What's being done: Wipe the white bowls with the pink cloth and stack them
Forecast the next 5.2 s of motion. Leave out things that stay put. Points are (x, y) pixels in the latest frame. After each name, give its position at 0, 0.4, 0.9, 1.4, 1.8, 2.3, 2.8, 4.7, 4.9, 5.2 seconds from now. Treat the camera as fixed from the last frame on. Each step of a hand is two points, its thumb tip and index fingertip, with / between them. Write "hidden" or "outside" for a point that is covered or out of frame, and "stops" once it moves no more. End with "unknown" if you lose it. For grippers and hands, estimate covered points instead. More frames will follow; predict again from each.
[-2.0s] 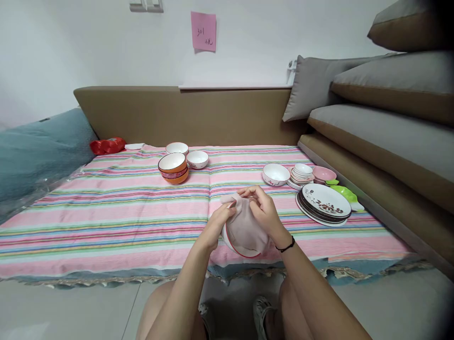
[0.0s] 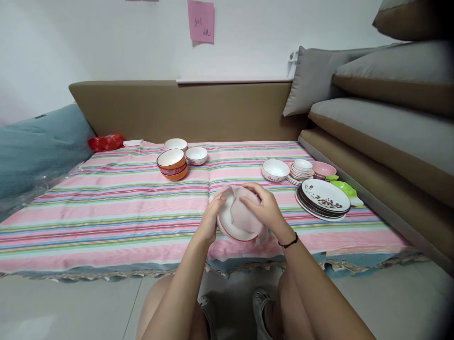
white bowl with red rim and floral print: (237, 216) (235, 216) (219, 199) (219, 201) (219, 205) (233, 204) (233, 205) (231, 205) (230, 209) (231, 202)
pink cloth: (245, 212) (243, 211) (245, 205) (244, 202) (243, 200) (257, 208) (257, 204) (257, 211) stops
left hand: (227, 197)/(233, 192) (225, 198)/(231, 191) (200, 190)/(207, 186) (199, 194)/(207, 187) (203, 194)/(215, 190) (213, 196)/(223, 190) (213, 195)/(222, 191) (209, 195)/(216, 192) stops
right hand: (242, 196)/(241, 189) (242, 194)/(244, 199) (251, 189)/(234, 189) unknown

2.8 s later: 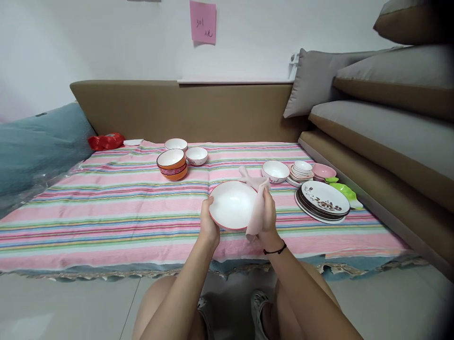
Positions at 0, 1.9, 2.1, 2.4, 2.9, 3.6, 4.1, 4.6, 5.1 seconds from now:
white bowl with red rim and floral print: (233, 206) (230, 206) (229, 210) (231, 202) (227, 201) (249, 201) (230, 199) (245, 199) (224, 197)
pink cloth: (256, 205) (257, 212) (257, 214) (257, 213) (237, 205) (244, 200) (249, 196) (267, 212) (246, 194)
left hand: (213, 196)/(222, 191) (208, 195)/(215, 193) (209, 197)/(214, 196) (209, 197)/(214, 194) (216, 203)/(224, 200) (240, 210)/(235, 188) (236, 199)/(233, 190) (239, 210)/(233, 191) (228, 200)/(229, 189)
right hand: (263, 185)/(242, 182) (250, 193)/(239, 187) (249, 201)/(242, 191) (244, 198)/(240, 186) (236, 203)/(239, 189) unknown

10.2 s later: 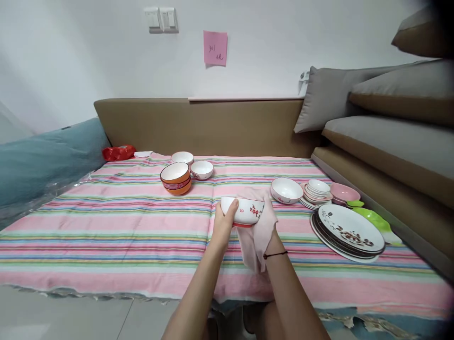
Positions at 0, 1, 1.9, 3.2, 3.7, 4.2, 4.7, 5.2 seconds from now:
white bowl with red rim and floral print: (243, 211) (231, 212) (232, 217) (229, 218) (232, 238) (230, 258) (237, 266) (229, 260)
pink cloth: (258, 236) (240, 221) (244, 221) (243, 225) (246, 233) (236, 249) (248, 257) (244, 257)
left hand: (236, 199)/(232, 200) (236, 213)/(230, 213) (234, 220)/(228, 227) (227, 207)/(229, 218) (221, 224)/(222, 244) (228, 250)/(234, 260) (226, 251)/(231, 267) (219, 250)/(227, 259)
right hand: (262, 194)/(241, 194) (242, 204)/(243, 193) (249, 200)/(239, 201) (233, 208)/(234, 197) (242, 212)/(236, 220) (240, 255)/(230, 240) (249, 245)/(245, 230) (245, 243)/(242, 227)

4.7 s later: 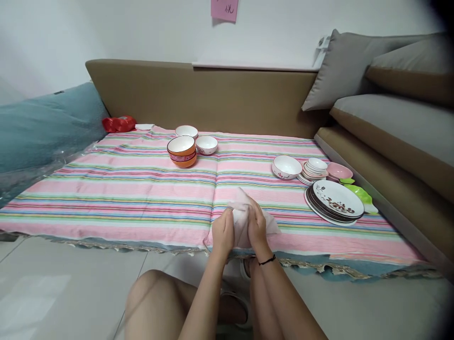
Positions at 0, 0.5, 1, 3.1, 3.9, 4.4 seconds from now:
white bowl with red rim and floral print: (238, 222) (232, 219) (229, 221) (229, 228) hidden hidden
left hand: (230, 211)/(233, 223) (224, 211)/(229, 219) (218, 214)/(224, 224) (219, 216)/(227, 223) unknown
right hand: (249, 207)/(245, 196) (246, 205)/(244, 194) (240, 206)/(238, 194) (236, 225)/(224, 218) (248, 203)/(244, 194) (226, 224)/(225, 208)

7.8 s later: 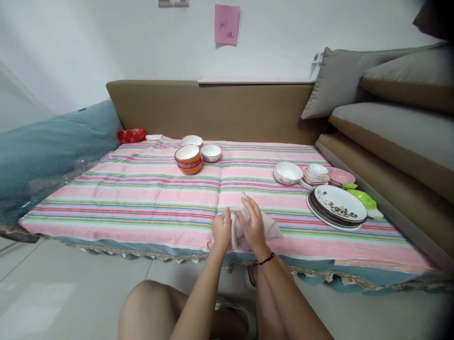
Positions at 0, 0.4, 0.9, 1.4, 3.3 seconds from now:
left hand: (229, 207)/(230, 225) (232, 199)/(231, 215) unknown
right hand: (239, 213)/(240, 199) (240, 212)/(239, 199) (235, 216)/(232, 204) (230, 219)/(235, 201) (235, 214)/(229, 208)

